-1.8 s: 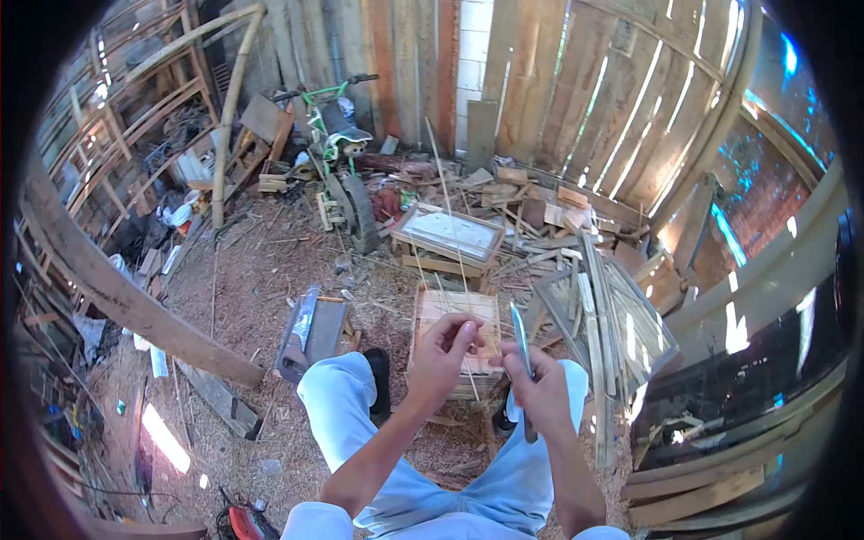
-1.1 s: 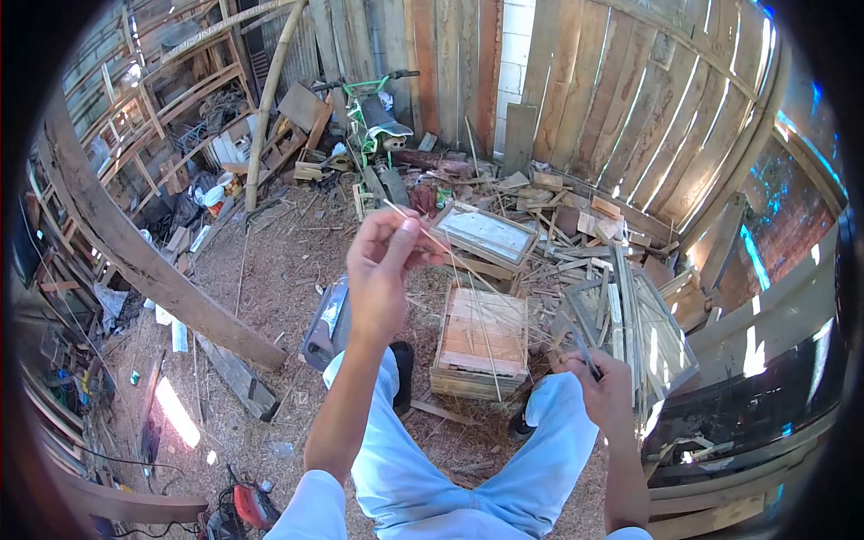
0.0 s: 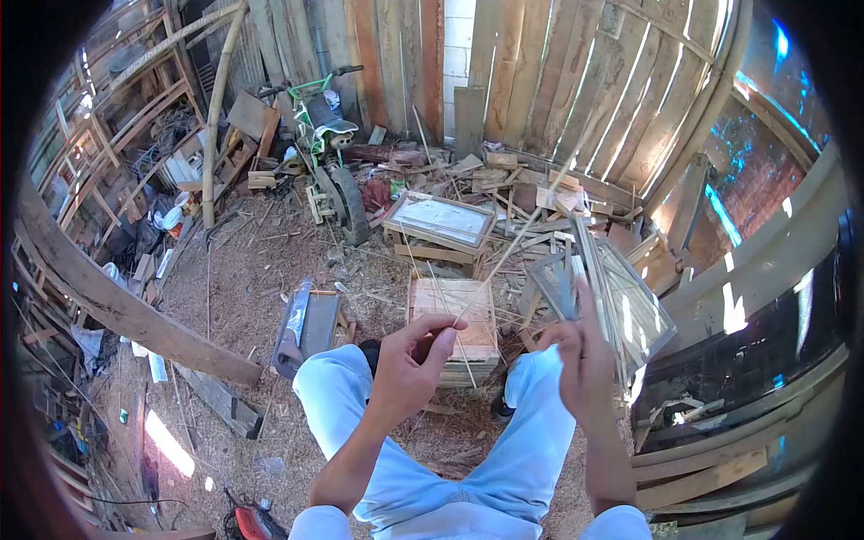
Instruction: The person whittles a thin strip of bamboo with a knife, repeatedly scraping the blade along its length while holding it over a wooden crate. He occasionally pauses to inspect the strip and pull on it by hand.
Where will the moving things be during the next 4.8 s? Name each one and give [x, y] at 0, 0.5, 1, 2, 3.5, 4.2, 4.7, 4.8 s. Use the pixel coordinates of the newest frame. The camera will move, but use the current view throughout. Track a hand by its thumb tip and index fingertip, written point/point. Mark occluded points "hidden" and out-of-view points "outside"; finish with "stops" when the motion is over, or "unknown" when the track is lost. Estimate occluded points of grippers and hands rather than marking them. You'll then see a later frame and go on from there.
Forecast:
knife with dark handle: [578, 321] [497, 357] [533, 352] [550, 328] [514, 355] [550, 344] [526, 365] [546, 346]
thin bamboo strip: [533, 220] [554, 276] [568, 296] [551, 295] [563, 286] [567, 295] [566, 285] [564, 287]
left hand: [451, 332]/[461, 324] [467, 356]/[472, 345] [474, 368]/[476, 360] [452, 355]/[452, 351] [475, 353]/[476, 350] [469, 367]/[470, 359] [480, 365]/[481, 358] [477, 368]/[478, 360]
right hand: [572, 321]/[582, 277] [504, 360]/[487, 329] [535, 345]/[513, 331] [549, 316]/[535, 306] [512, 346]/[493, 334] [547, 337]/[528, 330] [524, 355]/[505, 343] [547, 332]/[530, 323]

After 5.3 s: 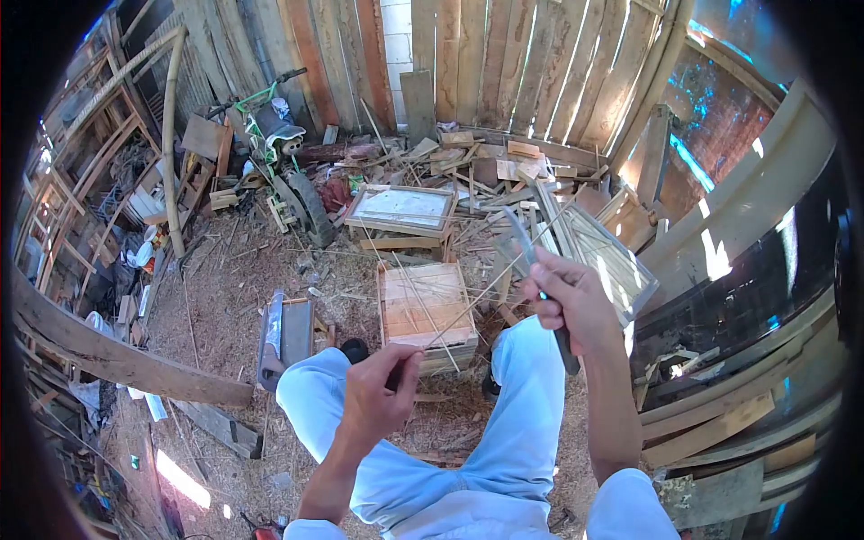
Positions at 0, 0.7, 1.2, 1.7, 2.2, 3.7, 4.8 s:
knife with dark handle: [541, 286] [520, 292] [509, 304] [538, 288] [547, 290] [481, 352] [514, 309]
thin bamboo strip: [502, 275] [454, 292] [459, 301] [454, 312] [455, 314] [531, 257] [513, 261]
left hand: [418, 357]/[416, 352] [430, 316]/[428, 310] [426, 331]/[428, 324] [420, 340]/[420, 333] [414, 343]/[414, 339] [449, 349]/[449, 340] [432, 336]/[436, 330]
right hand: [536, 265]/[520, 251] [517, 276]/[503, 252] [506, 289]/[484, 272] [534, 272]/[512, 249] [544, 270]/[522, 253] [480, 352]/[454, 328] [510, 297]/[490, 280]

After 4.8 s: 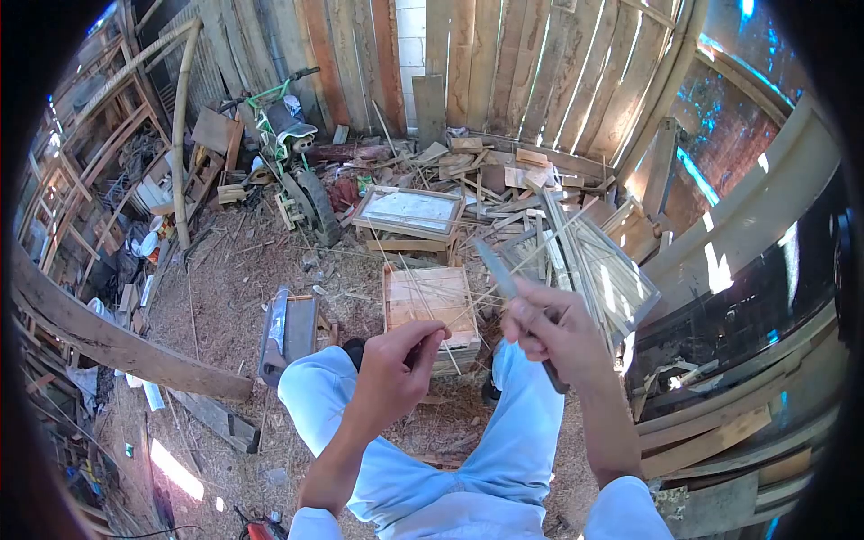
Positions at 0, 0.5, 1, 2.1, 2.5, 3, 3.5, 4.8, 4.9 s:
knife with dark handle: [521, 310] [504, 332] [501, 324] [494, 336] [506, 324] [511, 315] [558, 288] [488, 351] [489, 351]
thin bamboo strip: [521, 265] [524, 272] [512, 268] [516, 272] [513, 276] [508, 275] [502, 291] [515, 272] [514, 272]
left hand: [440, 335]/[444, 329] [450, 346]/[454, 340] [436, 347]/[438, 344] [441, 344]/[443, 347] [432, 349]/[436, 350] [434, 343]/[435, 348] [422, 352]/[425, 354] [451, 332]/[455, 332] [450, 333]/[454, 331]
right hand: [518, 299]/[498, 282] [502, 318]/[488, 329] [504, 304]/[490, 296] [491, 328]/[470, 320] [502, 316]/[483, 307] [509, 300]/[495, 299] [554, 269]/[539, 265] [480, 335]/[454, 323] [478, 336]/[454, 324]

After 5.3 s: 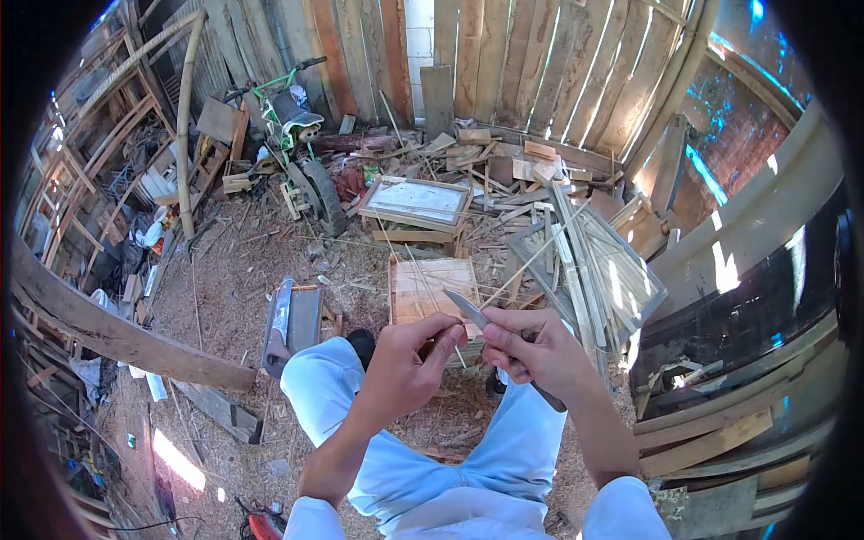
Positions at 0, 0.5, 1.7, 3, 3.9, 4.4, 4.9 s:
knife with dark handle: [501, 344] [524, 328] [570, 293] [568, 298] [553, 313] [546, 321] [529, 325]
thin bamboo strip: [524, 267] [527, 268] [519, 283] [517, 291] [515, 290] [517, 275] [530, 273]
left hand: [459, 333]/[460, 334] [450, 339]/[454, 341] [437, 350]/[441, 356] [432, 356]/[437, 354] [433, 353]/[436, 348] [438, 340]/[440, 334] [437, 350]/[438, 346]
right hand: [490, 329]/[468, 319] [515, 308]/[494, 299] [564, 264]/[543, 250] [565, 269]/[543, 257] [547, 290]/[527, 270] [541, 297]/[524, 274] [523, 299]/[507, 294]

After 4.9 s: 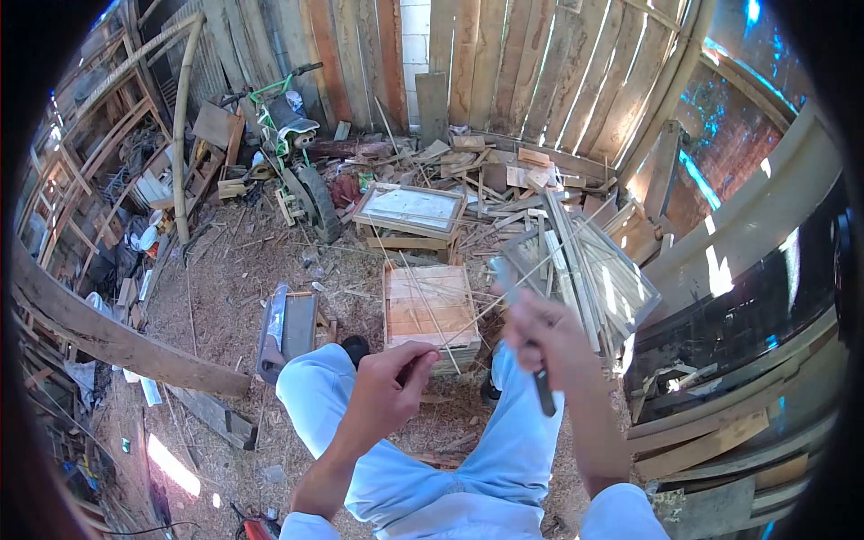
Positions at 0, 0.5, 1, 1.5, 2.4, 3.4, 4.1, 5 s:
knife with dark handle: [524, 331] [489, 365] [527, 333] [520, 346] [513, 358] [512, 362] [507, 360] [541, 339]
thin bamboo strip: [524, 279] [529, 273] [521, 284] [525, 284] [512, 305] [512, 310] [484, 326] [483, 327]
left hand: [433, 356]/[433, 352] [442, 354]/[439, 347] [432, 362]/[430, 356] [437, 364]/[435, 357] [440, 358]/[443, 351] [446, 362]/[447, 356] [446, 351]/[451, 342] [438, 358]/[437, 355]
right hand: [517, 305]/[502, 300] [478, 345]/[454, 344] [517, 309]/[499, 302] [514, 322]/[491, 314] [503, 336]/[480, 324] [506, 344]/[478, 329] [502, 337]/[479, 329] [538, 312]/[513, 299]

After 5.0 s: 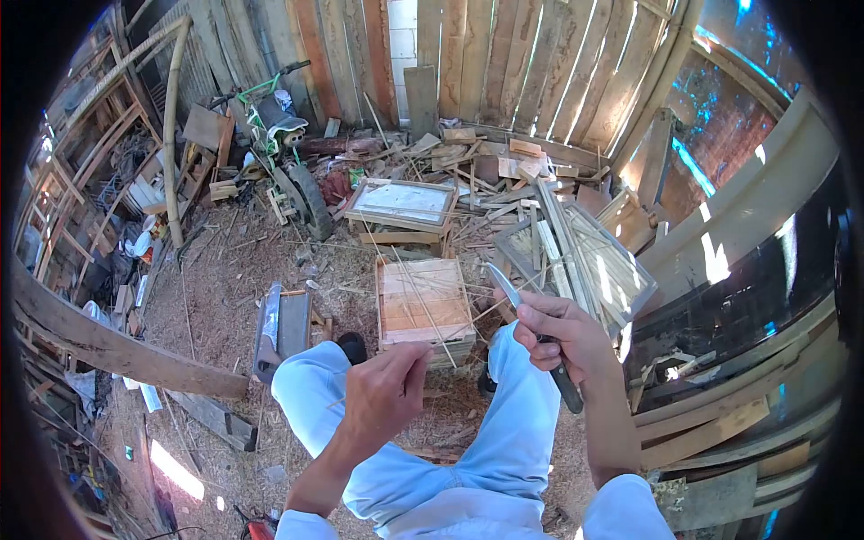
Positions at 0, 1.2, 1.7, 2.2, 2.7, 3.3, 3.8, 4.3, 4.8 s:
knife with dark handle: [532, 331] [535, 329] [505, 351] [559, 313] [538, 318] [535, 318] [531, 323] [612, 288] [508, 342]
thin bamboo strip: [473, 320] [481, 321] [475, 312] [465, 316] [465, 312] [464, 308] [468, 310] [431, 309] [460, 315]
left hand: [428, 354]/[427, 350] [428, 362]/[426, 359] [427, 350]/[427, 344] [409, 354]/[410, 349] [410, 349]/[414, 344] [412, 341]/[412, 335] [421, 342]/[421, 337] [382, 346]/[381, 340] [424, 342]/[426, 334]
right hand: [528, 304]/[503, 291] [532, 305]/[508, 302] [497, 329]/[474, 315] [551, 288]/[531, 275] [533, 291]/[513, 281] [527, 291]/[512, 273] [525, 295]/[505, 281] [603, 253]/[587, 236] [501, 316]/[477, 307]

